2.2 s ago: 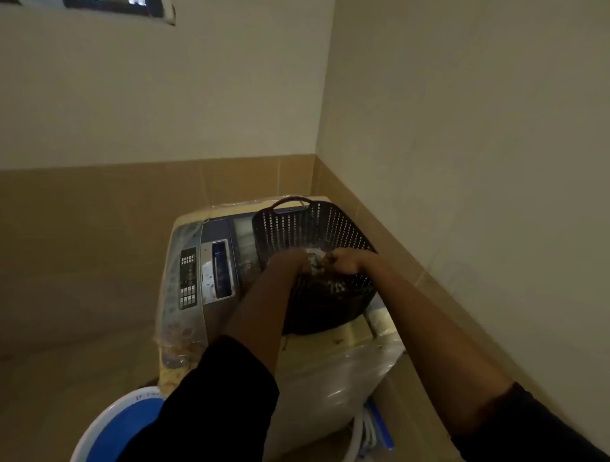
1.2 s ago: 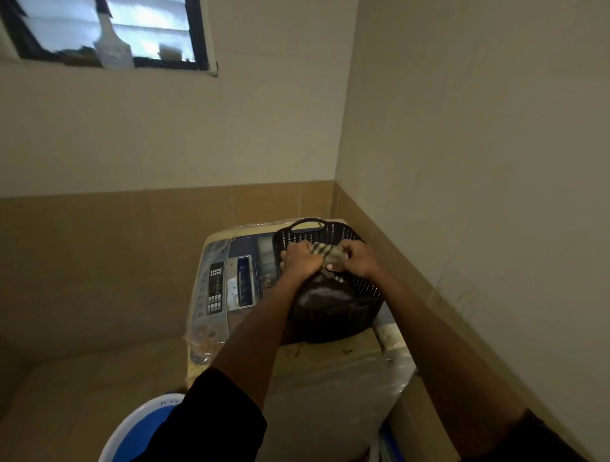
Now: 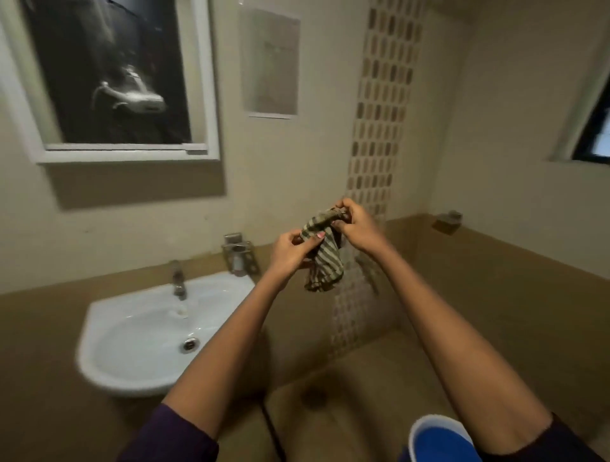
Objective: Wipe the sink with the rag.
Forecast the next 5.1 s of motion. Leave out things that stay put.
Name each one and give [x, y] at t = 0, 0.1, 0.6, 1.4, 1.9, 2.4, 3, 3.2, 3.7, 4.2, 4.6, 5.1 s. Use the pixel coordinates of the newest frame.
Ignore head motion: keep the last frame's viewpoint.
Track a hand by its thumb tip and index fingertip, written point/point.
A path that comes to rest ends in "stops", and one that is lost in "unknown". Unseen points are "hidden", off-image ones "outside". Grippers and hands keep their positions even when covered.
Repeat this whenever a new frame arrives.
green and black striped rag: [325, 251] [278, 245] [169, 271] [242, 293] [235, 290] [217, 272] [192, 301] [188, 302] [145, 309] [106, 326] [129, 310] [104, 335]
left hand: [324, 236]/[322, 239] [278, 233]/[275, 242] [173, 266]/[172, 259] [228, 292]/[227, 298] [220, 288]/[222, 288] [201, 268]/[207, 266] [139, 289]/[140, 287] [129, 297]/[124, 294] [100, 307]/[91, 307] [79, 311]/[73, 315] [79, 316]/[78, 319] [78, 319]/[83, 322]
right hand: [335, 225]/[332, 214] [289, 217]/[286, 209] [178, 226]/[170, 221] [258, 266]/[259, 267] [238, 284]/[254, 280] [210, 281]/[229, 271] [190, 289]/[189, 282] [188, 301]/[191, 289] [150, 296]/[159, 286] [93, 312]/[96, 307] [102, 309]/[115, 299] [89, 345]/[78, 340]

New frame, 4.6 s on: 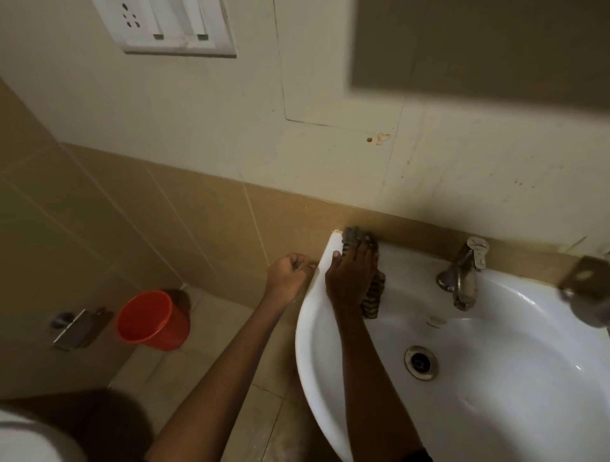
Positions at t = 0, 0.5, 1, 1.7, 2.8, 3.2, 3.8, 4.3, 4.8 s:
green and black striped rag: [366, 271] [328, 300] [372, 454] [595, 439] [417, 304] [346, 345] [395, 359] [515, 443] [422, 343]
left hand: [311, 262]/[310, 261] [309, 265]/[313, 268] [314, 310]/[308, 297] [309, 315]/[301, 300] [309, 318]/[306, 306] [309, 310]/[308, 301] [313, 317]/[305, 298] [310, 307]/[308, 292] [310, 310]/[306, 288]
right hand: [338, 254]/[355, 243] [310, 307]/[302, 288] [350, 458]/[334, 417] outside/[587, 423] [394, 316]/[394, 322] [337, 335]/[333, 332] [398, 345]/[395, 320] [471, 422]/[459, 393] [430, 372]/[409, 357]

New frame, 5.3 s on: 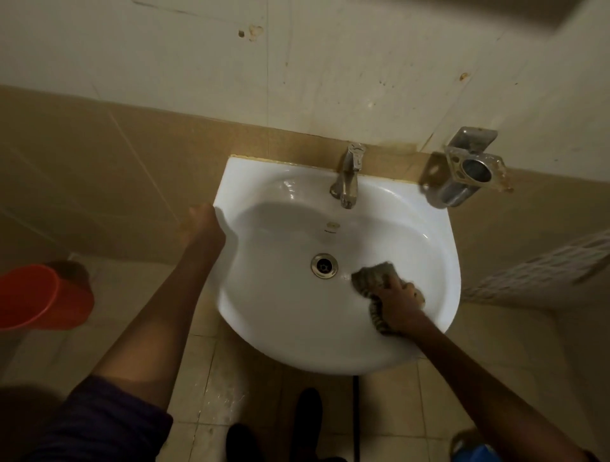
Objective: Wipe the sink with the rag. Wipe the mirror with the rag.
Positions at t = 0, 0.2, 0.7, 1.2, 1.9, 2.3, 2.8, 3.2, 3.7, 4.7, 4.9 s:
green and black striped rag: [381, 291] [296, 323] [360, 281] [330, 294] [420, 216] [410, 200] outside hidden hidden hidden hidden
left hand: [215, 238]/[205, 221] [215, 234]/[206, 217] [212, 233]/[205, 216] [312, 263]/[305, 275] [415, 190]/[418, 176] [408, 175]/[410, 137] outside unknown
right hand: [382, 302]/[370, 287] [296, 326]/[287, 297] [349, 293]/[349, 267] [322, 262]/[333, 246] [450, 150]/[446, 135] [406, 198]/[435, 182] outside unknown

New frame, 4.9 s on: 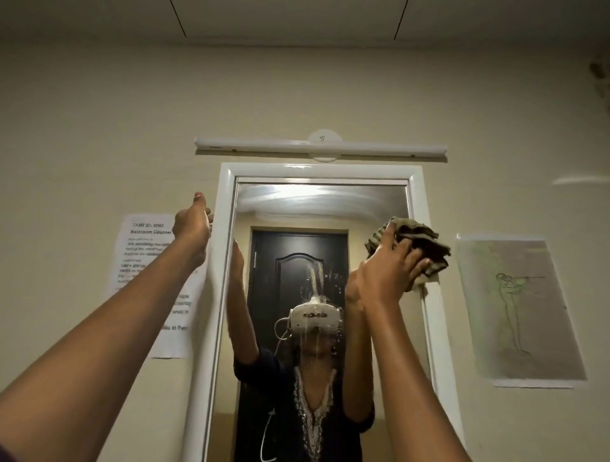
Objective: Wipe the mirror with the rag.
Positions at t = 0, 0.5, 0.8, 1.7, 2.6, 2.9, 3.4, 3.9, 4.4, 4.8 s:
green and black striped rag: [410, 250] [222, 242] [289, 242] [219, 294] [423, 381] [296, 344] [305, 418] [411, 416] outside [420, 450]
left hand: [198, 192]/[213, 209] [177, 204]/[210, 233] [220, 230]/[212, 225] [211, 254]/[206, 245] [210, 295]/[196, 284] [209, 298]/[197, 288] [209, 314]/[195, 298] [206, 333]/[195, 315] [201, 346]/[194, 327] [204, 356]/[192, 330]
right hand: [376, 258]/[399, 222] [199, 271]/[194, 248] [280, 271]/[268, 242] [203, 326]/[203, 306] [406, 405]/[415, 354] [276, 384]/[275, 330] outside/[289, 448] [381, 429]/[399, 383] outside outside

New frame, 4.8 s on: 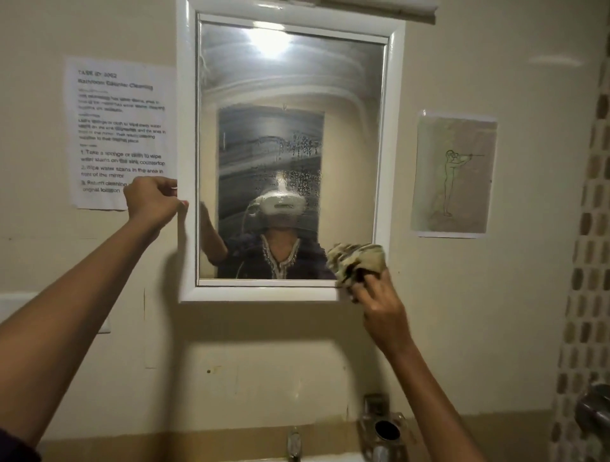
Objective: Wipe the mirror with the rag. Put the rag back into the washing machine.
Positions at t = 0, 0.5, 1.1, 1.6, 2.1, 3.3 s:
green and black striped rag: [356, 266] [386, 293] [236, 308] [205, 337] outside hidden
left hand: [186, 203]/[172, 183] [185, 206]/[172, 193] [179, 229]/[174, 212] [155, 343]/[156, 337] outside/[355, 459] unknown
right hand: [368, 292]/[356, 287] [375, 320]/[379, 283] [212, 334]/[241, 293] [211, 359]/[193, 329] outside/[340, 456] unknown

